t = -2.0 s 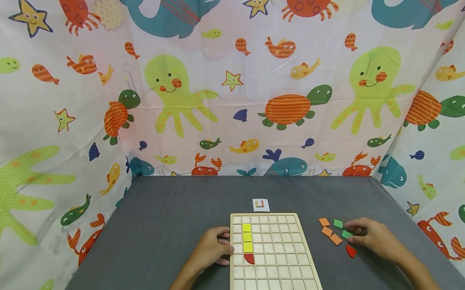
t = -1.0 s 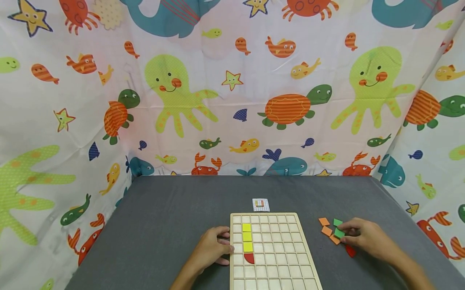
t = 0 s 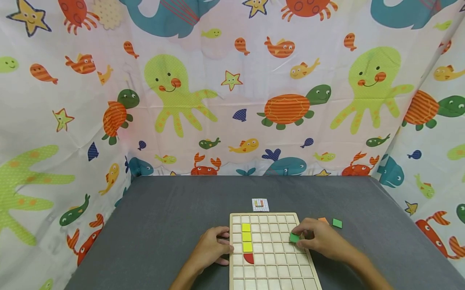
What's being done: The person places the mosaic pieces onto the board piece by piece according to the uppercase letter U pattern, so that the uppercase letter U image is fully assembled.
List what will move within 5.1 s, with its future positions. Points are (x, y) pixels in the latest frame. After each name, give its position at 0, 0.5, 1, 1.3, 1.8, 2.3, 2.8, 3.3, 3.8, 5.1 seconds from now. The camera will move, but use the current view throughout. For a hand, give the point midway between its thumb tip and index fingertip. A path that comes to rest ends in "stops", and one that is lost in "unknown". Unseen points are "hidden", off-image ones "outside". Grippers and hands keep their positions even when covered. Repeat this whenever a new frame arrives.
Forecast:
green square tile: (294, 238) (275, 246) (264, 251) (261, 254) (259, 258) stops
right hand: (294, 237) (275, 244) (264, 250) (261, 253) (258, 257) (257, 258) (269, 250) (290, 237) (311, 226) (338, 222)

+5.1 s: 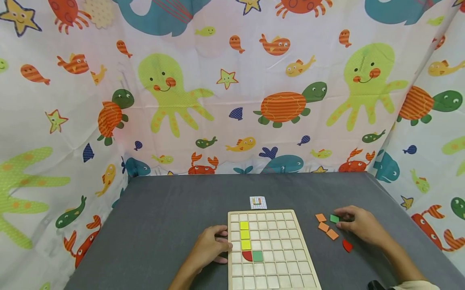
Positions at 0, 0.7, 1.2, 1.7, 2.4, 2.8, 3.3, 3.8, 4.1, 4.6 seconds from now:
green square tile: (334, 218) (333, 221) (317, 225) (300, 233) (280, 243) (272, 250) (269, 255) stops
right hand: (335, 218) (333, 221) (317, 225) (299, 230) (280, 241) (272, 248) (269, 254) (268, 255) (270, 252) (287, 244)

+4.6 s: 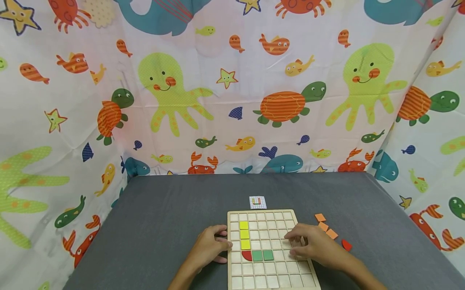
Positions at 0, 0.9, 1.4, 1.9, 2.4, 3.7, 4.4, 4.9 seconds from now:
red quarter-circle tile: (347, 245) (347, 245) (347, 245) (346, 243) (346, 243) (343, 242) (312, 243) (293, 247)
right hand: (287, 244) (319, 236) (335, 238) (340, 238) (342, 238) (338, 239) (308, 241) (290, 245)

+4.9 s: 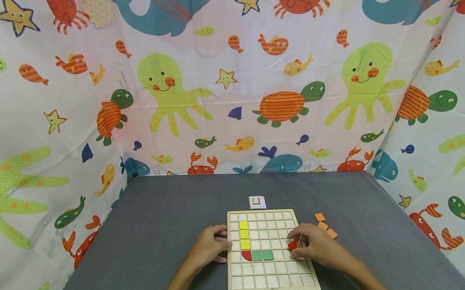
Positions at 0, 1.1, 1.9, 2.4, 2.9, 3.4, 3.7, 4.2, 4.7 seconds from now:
red quarter-circle tile: (292, 246) (278, 254) stops
right hand: (289, 245) (275, 253) (273, 251) (284, 244) (304, 236) (321, 232) (325, 233) (330, 236) (328, 236)

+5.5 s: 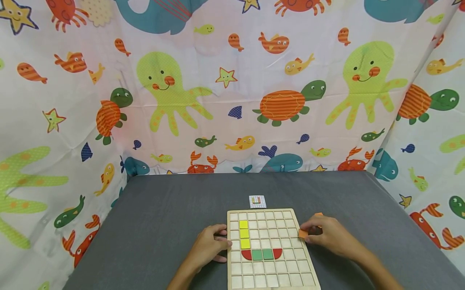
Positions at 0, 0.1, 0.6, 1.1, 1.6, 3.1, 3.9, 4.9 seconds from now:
orange square tile: (302, 234) (299, 234) (285, 237) (278, 240) (275, 243) stops
right hand: (301, 233) (298, 234) (285, 236) (277, 239) (277, 239) (306, 226) (321, 224) (318, 225)

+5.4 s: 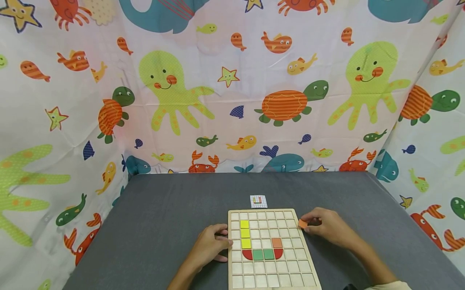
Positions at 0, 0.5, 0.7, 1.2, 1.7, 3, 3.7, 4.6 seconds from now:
orange square tile: (302, 224) (291, 227) (287, 227) (278, 230) (275, 232) stops
right hand: (302, 223) (291, 225) (287, 226) (277, 228) (275, 229) (291, 223) (311, 216) (321, 218)

